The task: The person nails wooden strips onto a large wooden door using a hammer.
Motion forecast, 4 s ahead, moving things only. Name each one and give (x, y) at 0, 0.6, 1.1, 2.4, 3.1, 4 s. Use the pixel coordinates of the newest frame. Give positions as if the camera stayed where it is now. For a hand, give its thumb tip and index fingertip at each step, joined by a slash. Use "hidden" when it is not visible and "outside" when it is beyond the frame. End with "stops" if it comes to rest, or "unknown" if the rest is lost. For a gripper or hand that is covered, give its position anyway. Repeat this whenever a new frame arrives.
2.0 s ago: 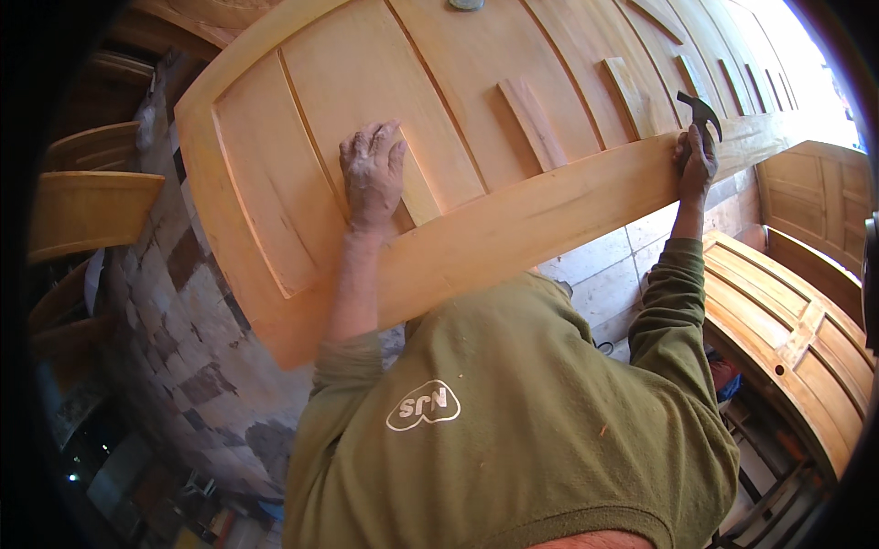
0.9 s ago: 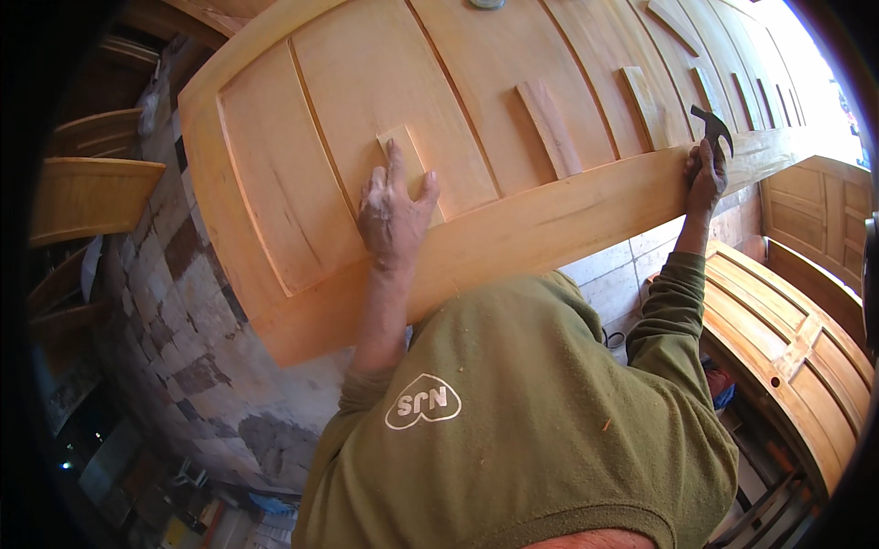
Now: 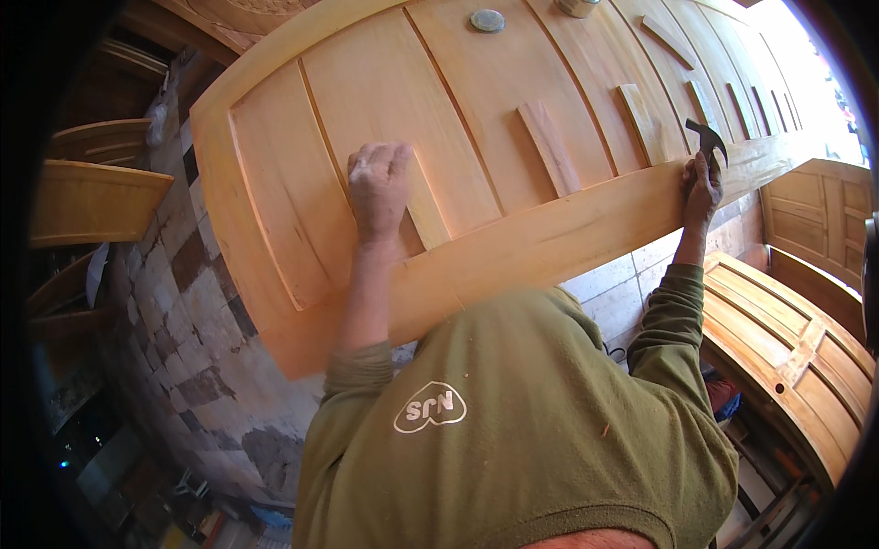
claw hammer: (709, 148) (652, 208) (651, 207) hidden hidden (656, 210)
left hand: (402, 147)/(397, 141) (393, 161)/(388, 149) (399, 161)/(394, 152) outside outside (583, 176)/(569, 150)
right hand: (700, 155)/(696, 153) (659, 213)/(649, 215) (646, 225)/(659, 212) (676, 174)/(676, 179) (679, 172)/(677, 178) (617, 190)/(612, 172)

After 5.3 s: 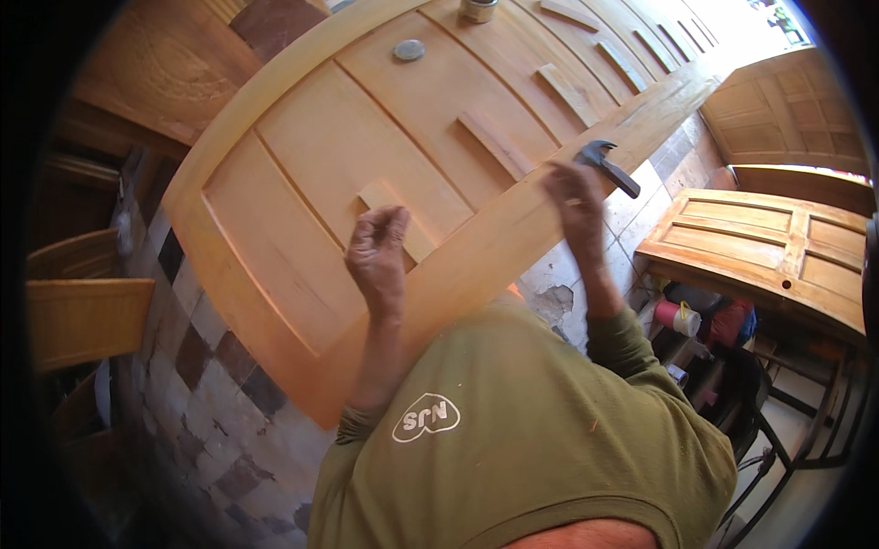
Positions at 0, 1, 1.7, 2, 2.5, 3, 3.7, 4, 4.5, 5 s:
claw hammer: (604, 163) (555, 203) (451, 223) (438, 227) (437, 224) (460, 220) (441, 232) (442, 227) (449, 200) (478, 232)
left hand: (404, 214)/(400, 211) (403, 233)/(399, 225) (406, 233)/(399, 229) (406, 234)/(399, 228) (404, 235)/(399, 226) (383, 176)/(376, 179) (388, 177)/(376, 183) (393, 175)/(380, 179) (386, 179)/(378, 183) (403, 240)/(410, 226)
right hand: (545, 181)/(551, 164) (542, 224)/(558, 207) (451, 252)/(459, 222) (441, 252)/(454, 237) (441, 250)/(447, 233) (461, 252)/(464, 220) (447, 259)/(444, 231) (445, 253)/(449, 228) (441, 238)/(450, 211) (479, 255)/(485, 238)

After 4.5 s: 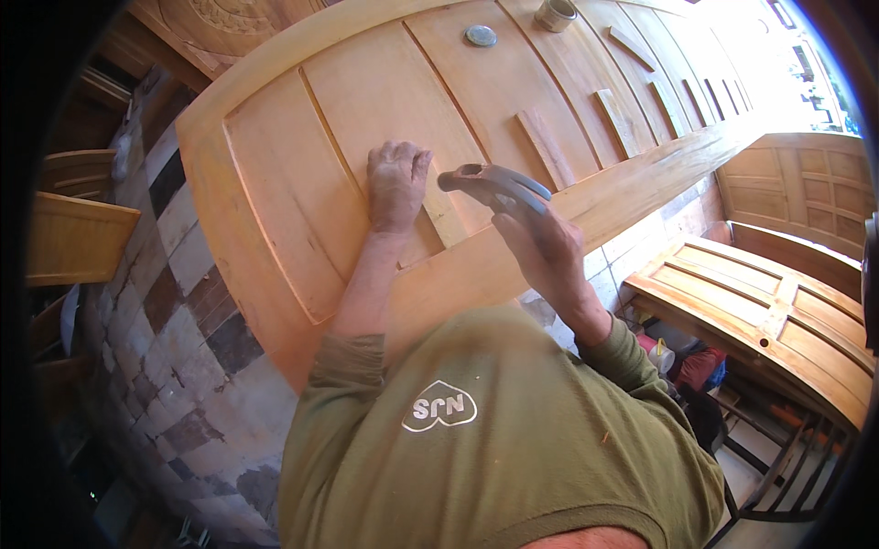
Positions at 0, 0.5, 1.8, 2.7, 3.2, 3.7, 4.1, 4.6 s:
claw hammer: (500, 192) (510, 230) (478, 250) (518, 227) (531, 233) (535, 241) (535, 243) (520, 238)
left hand: (429, 155)/(419, 157) (432, 221)/(444, 208) (435, 220)/(433, 206) (423, 174)/(409, 155) (356, 135)/(358, 125) (408, 160)/(404, 145) (409, 160)/(402, 142) (432, 171)/(419, 144)
right hand: (490, 228)/(506, 203) (509, 253)/(516, 238) (480, 266)/(492, 249) (515, 252)/(526, 235) (534, 252)/(533, 246) (534, 263)/(541, 243) (527, 266)/(540, 241) (514, 260)/(528, 230)

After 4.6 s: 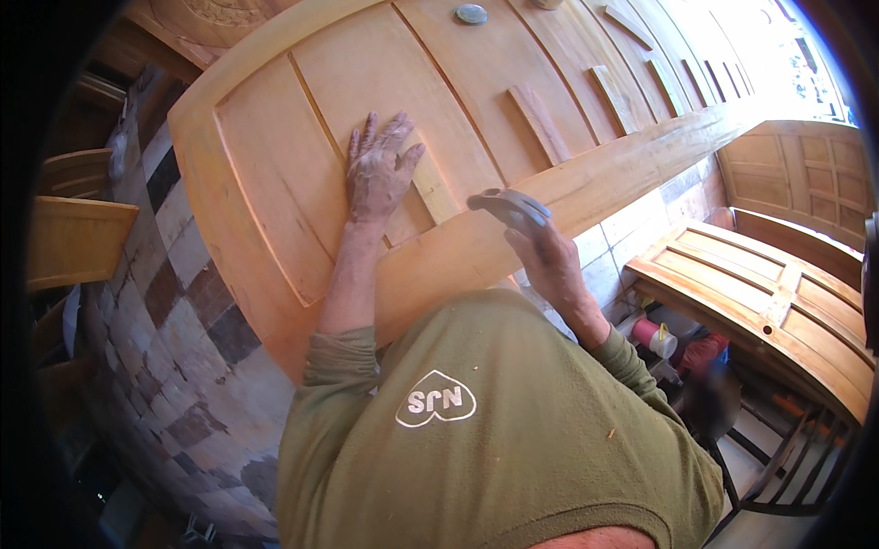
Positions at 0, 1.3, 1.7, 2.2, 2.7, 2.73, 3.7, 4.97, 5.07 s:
claw hammer: (514, 214) (457, 185) (460, 188) (466, 184) (517, 185) (523, 188) (541, 206) (575, 199) (575, 199)
left hand: (423, 148)/(409, 122) (425, 146)/(415, 122) (424, 145)/(414, 121) (422, 145)/(411, 121) (398, 133)/(386, 111) (394, 132)/(382, 112) (383, 142)/(372, 124) (370, 167)/(345, 150) (372, 168)/(348, 149)
right hand: (508, 237)/(522, 206) (473, 208)/(471, 178) (462, 218)/(462, 185) (469, 210)/(475, 187) (522, 205)/(514, 203) (526, 208)/(518, 207) (566, 232)/(561, 206) (615, 73)/(620, 64) (617, 53)/(624, 43)

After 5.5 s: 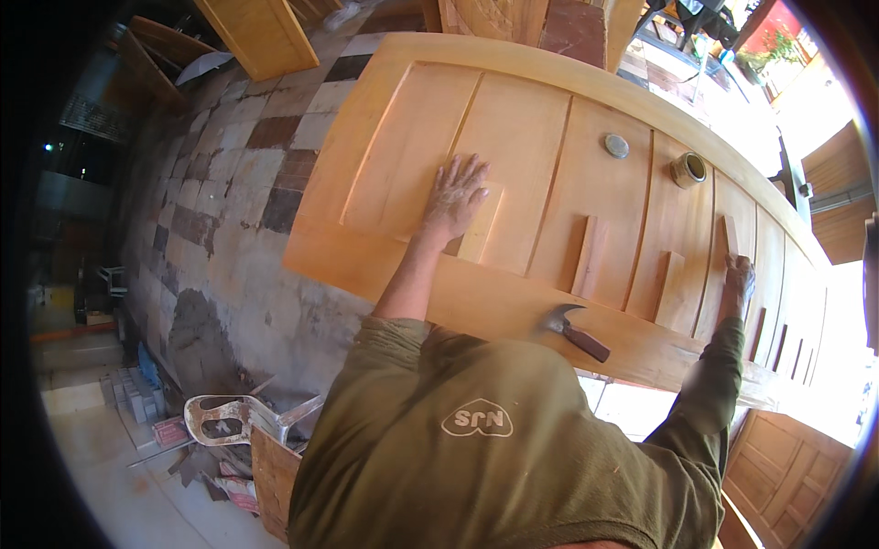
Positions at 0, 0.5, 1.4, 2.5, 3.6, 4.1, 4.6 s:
reddish wooden strip: (731, 240) (568, 230) (384, 198) (385, 184) (398, 191) stops
left hand: (485, 190)/(485, 162) (489, 192)/(487, 162) (395, 202)/(404, 177) (379, 178)/(411, 178) (398, 161)/(406, 151) (406, 161)/(415, 152) (407, 165)/(414, 159)
right hand: (729, 255)/(741, 258) (582, 267)/(588, 253) (411, 237)/(411, 237) (381, 243)/(391, 223) (410, 242)/(417, 236) (402, 239)/(407, 236) (400, 238)/(405, 236)

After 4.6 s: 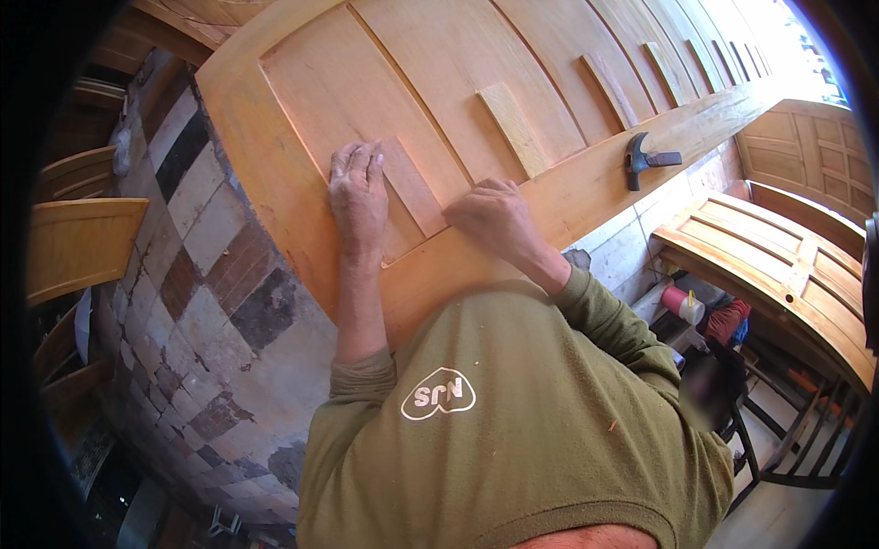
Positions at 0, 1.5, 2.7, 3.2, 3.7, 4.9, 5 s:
left hand: (378, 154)/(376, 142) (315, 196)/(285, 180) (291, 225)/(263, 222) (286, 234)/(264, 235) (290, 226)/(267, 228) (298, 222)/(268, 223) (300, 223)/(269, 225)
right hand: (451, 222)/(452, 215) (454, 193)/(455, 184) outside outside outside outside outside

